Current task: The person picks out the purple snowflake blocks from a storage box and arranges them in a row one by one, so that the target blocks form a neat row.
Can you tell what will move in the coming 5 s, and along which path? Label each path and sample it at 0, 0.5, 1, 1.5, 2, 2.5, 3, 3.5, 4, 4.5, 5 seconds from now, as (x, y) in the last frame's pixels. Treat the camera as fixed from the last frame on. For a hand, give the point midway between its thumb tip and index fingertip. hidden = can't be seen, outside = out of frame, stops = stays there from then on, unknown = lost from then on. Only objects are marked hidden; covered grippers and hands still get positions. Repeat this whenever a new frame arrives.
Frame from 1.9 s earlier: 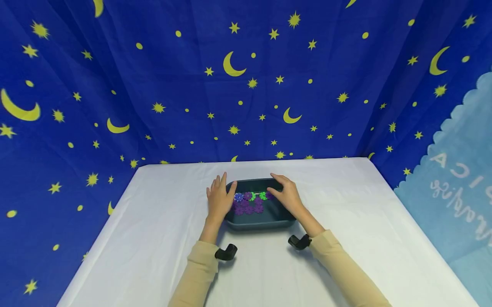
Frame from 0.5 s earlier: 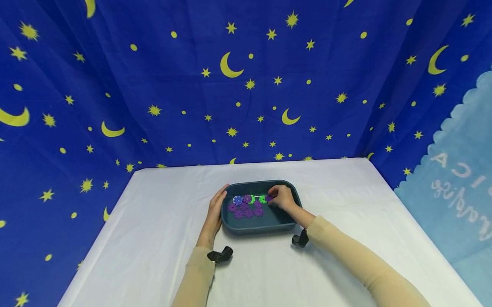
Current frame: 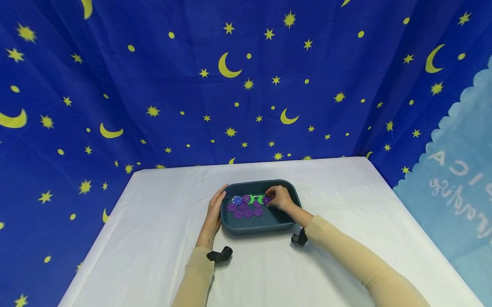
purple snowflake block: (267, 200) (264, 196) (266, 190) (282, 181) (297, 182) (304, 187) (302, 195) (303, 198) stops
right hand: (265, 201) (260, 196) (265, 189) (281, 180) (298, 182) (304, 187) (303, 194) (303, 198) (303, 187) (283, 180) (259, 181)

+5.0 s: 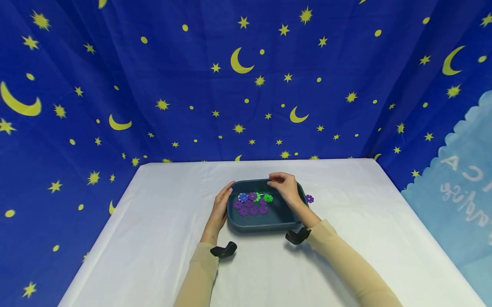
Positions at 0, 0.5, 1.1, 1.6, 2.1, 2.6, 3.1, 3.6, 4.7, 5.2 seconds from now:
purple snowflake block: (252, 196) (252, 196) (252, 196) (252, 199) (252, 198) (256, 194) (265, 194) (281, 186) (315, 190) (319, 197)
right hand: (267, 180) (255, 184) (250, 194) (250, 199) (250, 198) (253, 194) (262, 193) (279, 187) (313, 189) (317, 197)

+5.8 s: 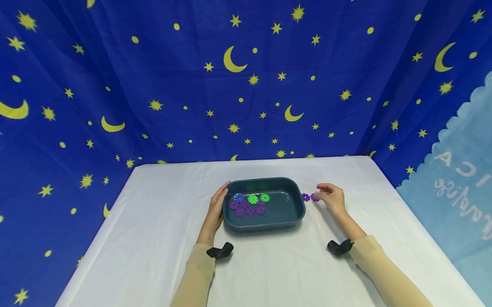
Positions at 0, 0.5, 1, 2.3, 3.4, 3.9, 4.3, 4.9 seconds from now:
purple snowflake block: (260, 210) (260, 210) (260, 210) (260, 209) (261, 207) (264, 199) (275, 191) (302, 184)
right hand: (314, 191) (300, 183) (281, 184) (257, 208) (257, 206) (261, 196) (273, 189) (298, 182)

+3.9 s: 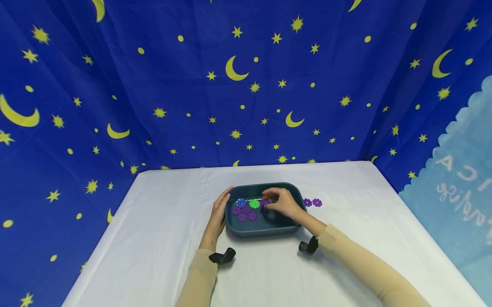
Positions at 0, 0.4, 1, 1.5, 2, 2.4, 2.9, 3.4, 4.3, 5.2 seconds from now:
purple snowflake block: (265, 203) (277, 196) (303, 188) (317, 194) (325, 198) stops
right hand: (262, 200) (274, 194) (300, 186) (314, 192) (322, 196) (322, 199) (321, 191) (301, 184) (266, 193) (260, 202)

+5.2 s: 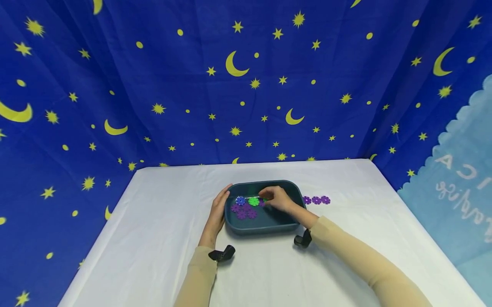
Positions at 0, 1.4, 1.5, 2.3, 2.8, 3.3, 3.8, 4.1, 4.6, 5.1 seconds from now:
purple snowflake block: (263, 204) (264, 203) (264, 204) (275, 190) (298, 185) (322, 190) (334, 197) stops
right hand: (260, 200) (261, 202) (262, 201) (276, 185) (300, 181) (324, 186) (335, 191) (337, 194) (336, 189) (306, 181)

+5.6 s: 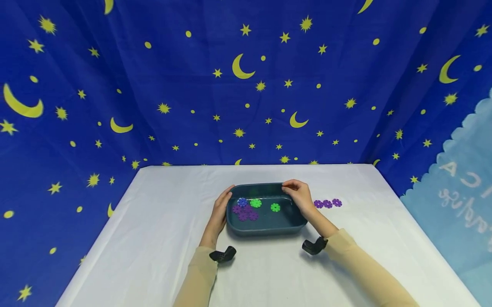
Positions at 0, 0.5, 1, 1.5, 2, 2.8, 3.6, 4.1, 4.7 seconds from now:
purple snowflake block: (253, 216) (253, 216) (253, 216) (252, 216) (255, 214) (271, 201) (314, 192) (337, 196) (345, 202)
right hand: (280, 187) (256, 200) (251, 215) (250, 216) (252, 217) (268, 200) (312, 190) (336, 193) (344, 200)

